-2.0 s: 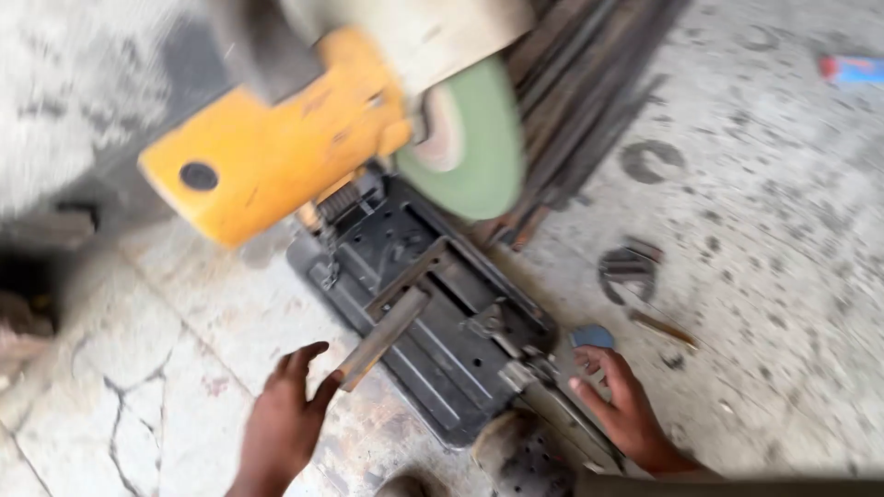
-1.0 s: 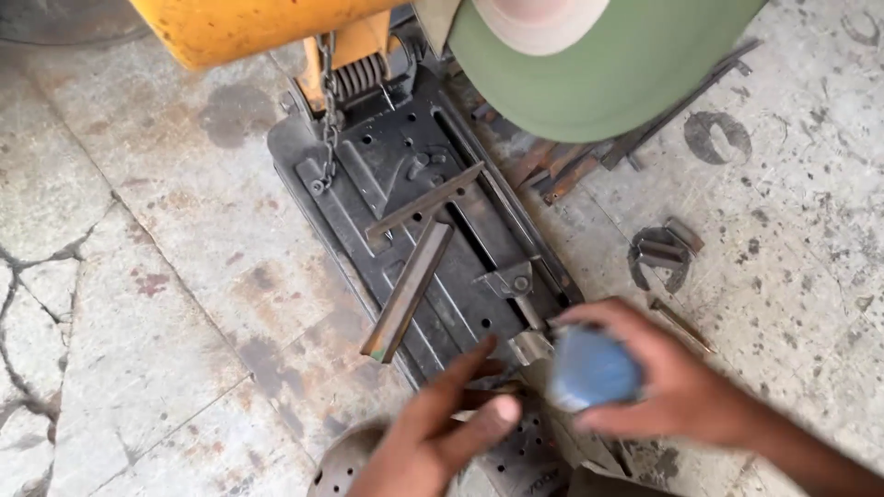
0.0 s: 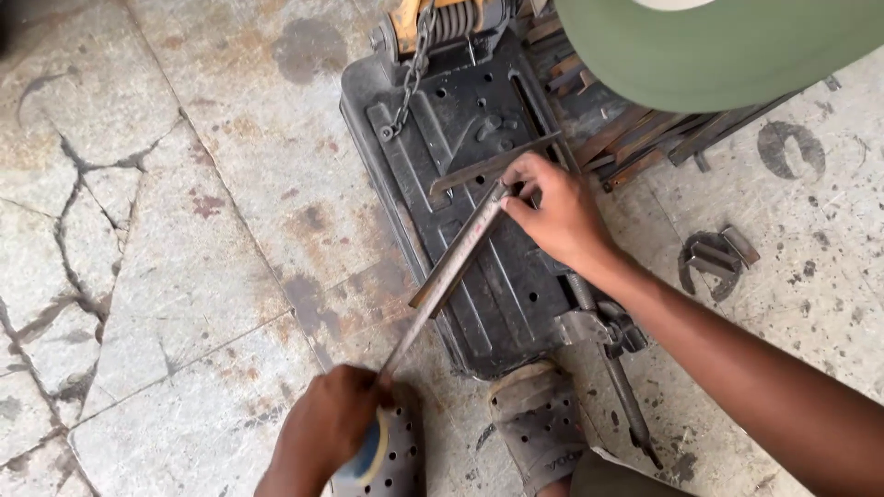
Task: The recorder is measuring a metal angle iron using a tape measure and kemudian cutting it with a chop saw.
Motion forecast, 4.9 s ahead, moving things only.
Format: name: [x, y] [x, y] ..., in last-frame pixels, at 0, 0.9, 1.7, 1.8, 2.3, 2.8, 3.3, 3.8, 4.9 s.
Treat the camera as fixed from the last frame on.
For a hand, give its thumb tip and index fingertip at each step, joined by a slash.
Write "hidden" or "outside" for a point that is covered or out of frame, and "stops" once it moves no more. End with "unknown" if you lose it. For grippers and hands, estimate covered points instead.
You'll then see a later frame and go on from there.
blue and cream tape measure: [363, 449] [357, 433] [369, 435] [365, 425] [328, 379] [338, 395] [351, 416] [339, 431] [341, 424]
small white chalk piece: hidden hidden hidden hidden [550, 282] [550, 282] hidden hidden [584, 257]
left hand: [387, 395]/[394, 400] [378, 356]/[379, 389] [380, 366]/[376, 403] [381, 355]/[378, 397] [348, 325]/[342, 355] [323, 320]/[316, 341] [359, 349]/[354, 383] [344, 366]/[352, 381] [343, 352]/[353, 383]
right hand: [500, 204]/[510, 190] [670, 293]/[672, 282] [649, 339]/[647, 328] [642, 345]/[638, 334] [659, 405]/[655, 395] [652, 367]/[650, 358] [583, 321]/[579, 305] [611, 341]/[618, 307] [609, 244]/[602, 234]

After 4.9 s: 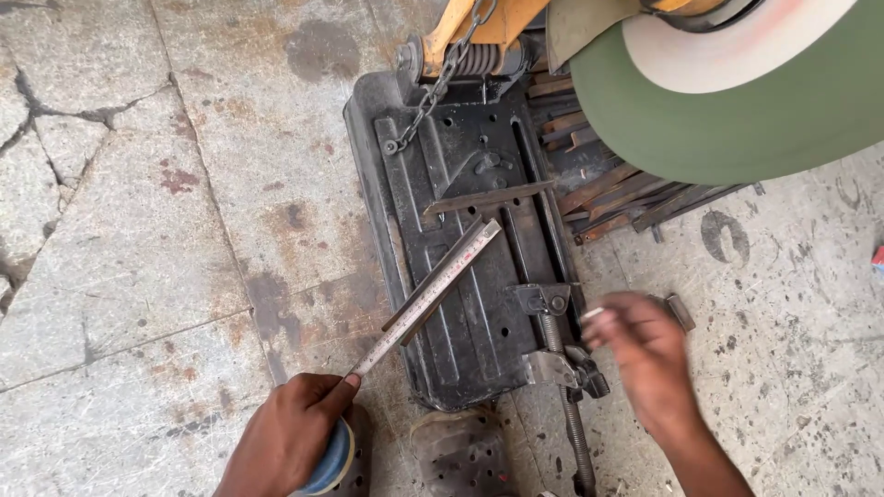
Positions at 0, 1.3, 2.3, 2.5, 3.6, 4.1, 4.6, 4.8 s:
blue and cream tape measure: [329, 458] [329, 454] [334, 453] [333, 455] [331, 455] [330, 457] [425, 465] [476, 380]
small white chalk piece: [591, 316] [468, 287] [458, 279] [462, 271] [453, 274] [466, 282] [478, 293] [478, 293]
left hand: [346, 380]/[344, 412] [344, 378]/[348, 415] [348, 380]/[351, 411] [347, 379]/[349, 424] [343, 380]/[346, 426] [343, 383]/[346, 428] [432, 400]/[448, 421] [383, 394]/[404, 386]
right hand: [621, 310]/[616, 299] [471, 295]/[467, 283] [461, 286]/[457, 276] [464, 281]/[461, 269] [460, 279]/[456, 270] [470, 289]/[466, 278] [423, 430]/[417, 339] [449, 381]/[446, 316]

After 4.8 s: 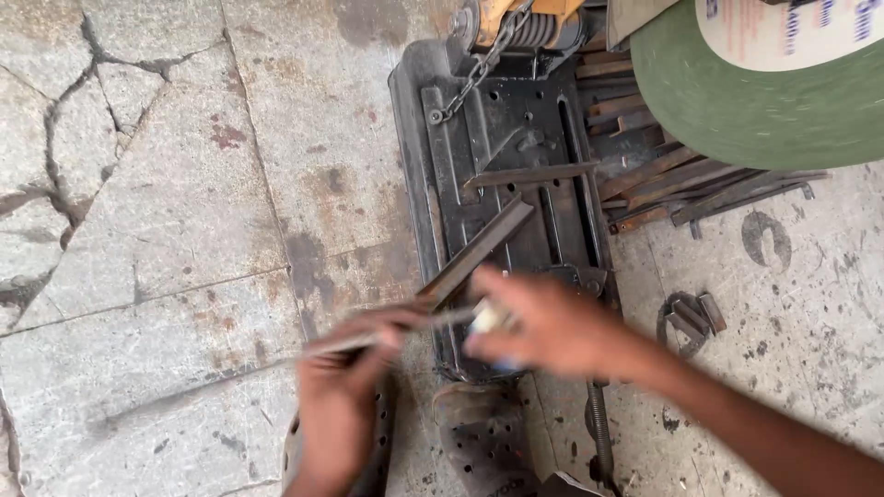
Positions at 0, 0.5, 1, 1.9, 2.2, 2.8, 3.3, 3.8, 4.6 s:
blue and cream tape measure: [497, 331] [589, 199] [586, 186] [564, 201] [567, 201] [578, 208] [522, 389] [326, 383] [282, 319]
short rusty angle iron: [475, 253] [475, 253] [475, 253] [454, 212] [457, 217] [470, 197] [459, 219] stops
left hand: [407, 333]/[428, 329] [412, 338]/[417, 331] [429, 306]/[429, 302] [393, 251]/[399, 261] [397, 264]/[390, 264] [455, 213]/[451, 202] [338, 302]/[345, 271] [363, 350]/[357, 356] [341, 258]/[318, 312]
right hand: [471, 330]/[470, 272] [555, 225]/[581, 193] [548, 201]/[581, 180] [532, 206]/[560, 194] [537, 204]/[562, 197] [546, 213]/[563, 196] [553, 343]/[538, 340] [457, 304]/[446, 307] [519, 275]/[505, 256]

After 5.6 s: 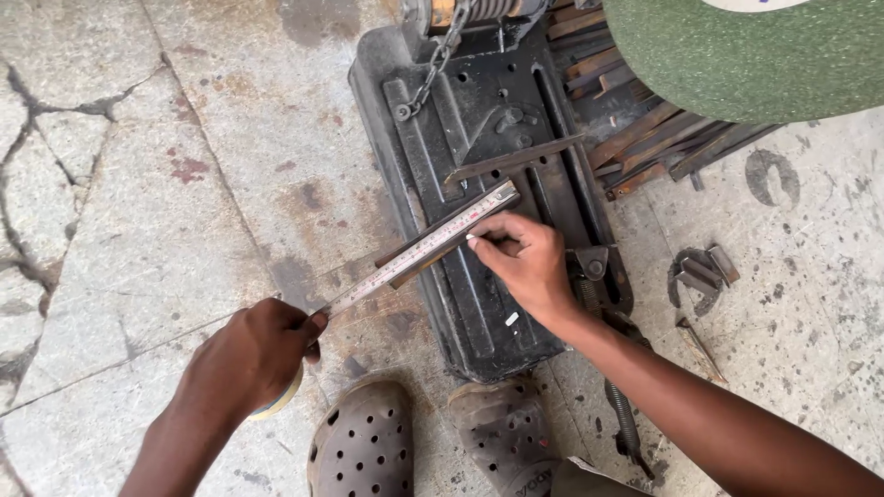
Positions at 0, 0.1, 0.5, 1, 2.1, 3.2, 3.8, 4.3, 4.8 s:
blue and cream tape measure: [278, 392] [276, 394] [274, 396] [273, 400] [273, 400] [271, 397] [492, 311] [545, 200] [552, 194]
small white chalk piece: [471, 237] [471, 236] [468, 240] [462, 242] [457, 243] [474, 258] stops
left hand: [317, 316]/[306, 372] [317, 316]/[306, 371] [320, 320]/[307, 370] [320, 322]/[305, 374] [319, 322]/[303, 375] [315, 324]/[300, 376] [381, 330]/[406, 324] [372, 315]/[372, 298] [381, 292]/[333, 255]
right hand: [474, 246]/[472, 235] [475, 244]/[475, 235] [475, 248]/[474, 236] [469, 248]/[468, 236] [467, 249]/[464, 237] [493, 272]/[482, 264] [455, 331]/[458, 284] [513, 224]/[527, 210] [516, 205]/[536, 190]

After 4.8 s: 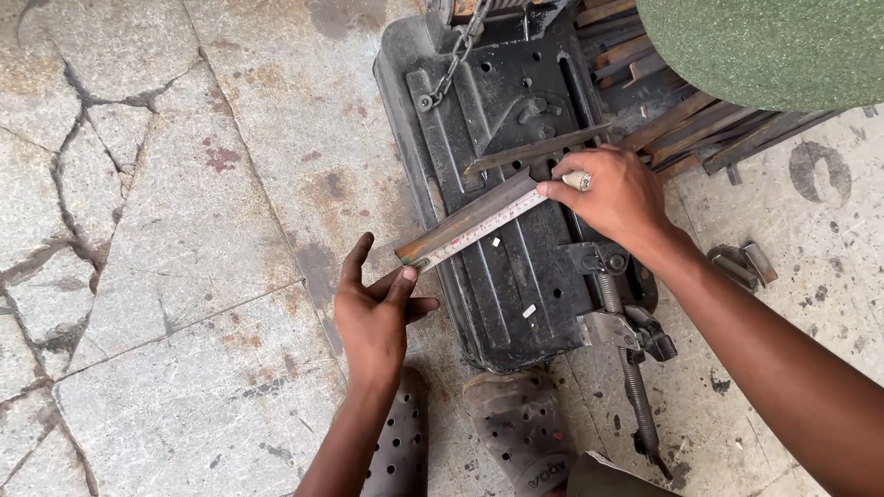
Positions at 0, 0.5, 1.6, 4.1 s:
blue and cream tape measure: [577, 181] [580, 176] [726, 338] [744, 365]
short rusty angle iron: [467, 221] [467, 221] [490, 234] [582, 132]
chop saw with yellow motor and green disc: [504, 5] [504, 5] [504, 5] outside
left hand: [409, 274]/[364, 239] [414, 273]/[379, 241] [419, 251]/[418, 249] [547, 162]/[571, 133]
right hand: [541, 194]/[562, 178] [544, 192]/[561, 177] [697, 342]/[719, 317] unknown

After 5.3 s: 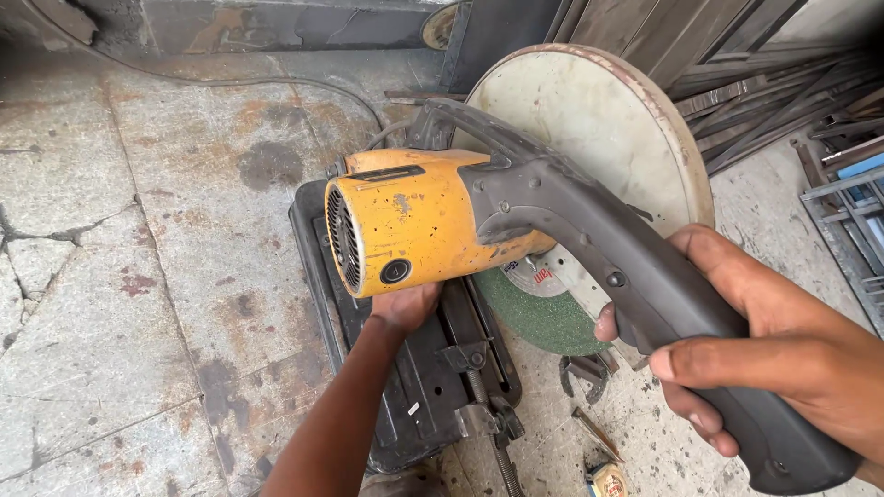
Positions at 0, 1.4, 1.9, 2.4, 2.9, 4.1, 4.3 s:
chop saw with yellow motor and green disc: [477, 214] [462, 218] [460, 217] [462, 213] [464, 217] [515, 191] [515, 191]
left hand: [434, 279]/[442, 253] [400, 258]/[430, 242] [394, 257]/[420, 237] [440, 273]/[443, 247] [436, 280]/[444, 258] [453, 301]/[447, 289] [455, 304]/[442, 296]
right hand: [661, 361]/[643, 268] [639, 379]/[615, 291] [634, 377]/[620, 300] [684, 355]/[654, 261] [694, 380]/[661, 260] [489, 367]/[489, 361] [464, 376]/[478, 351]

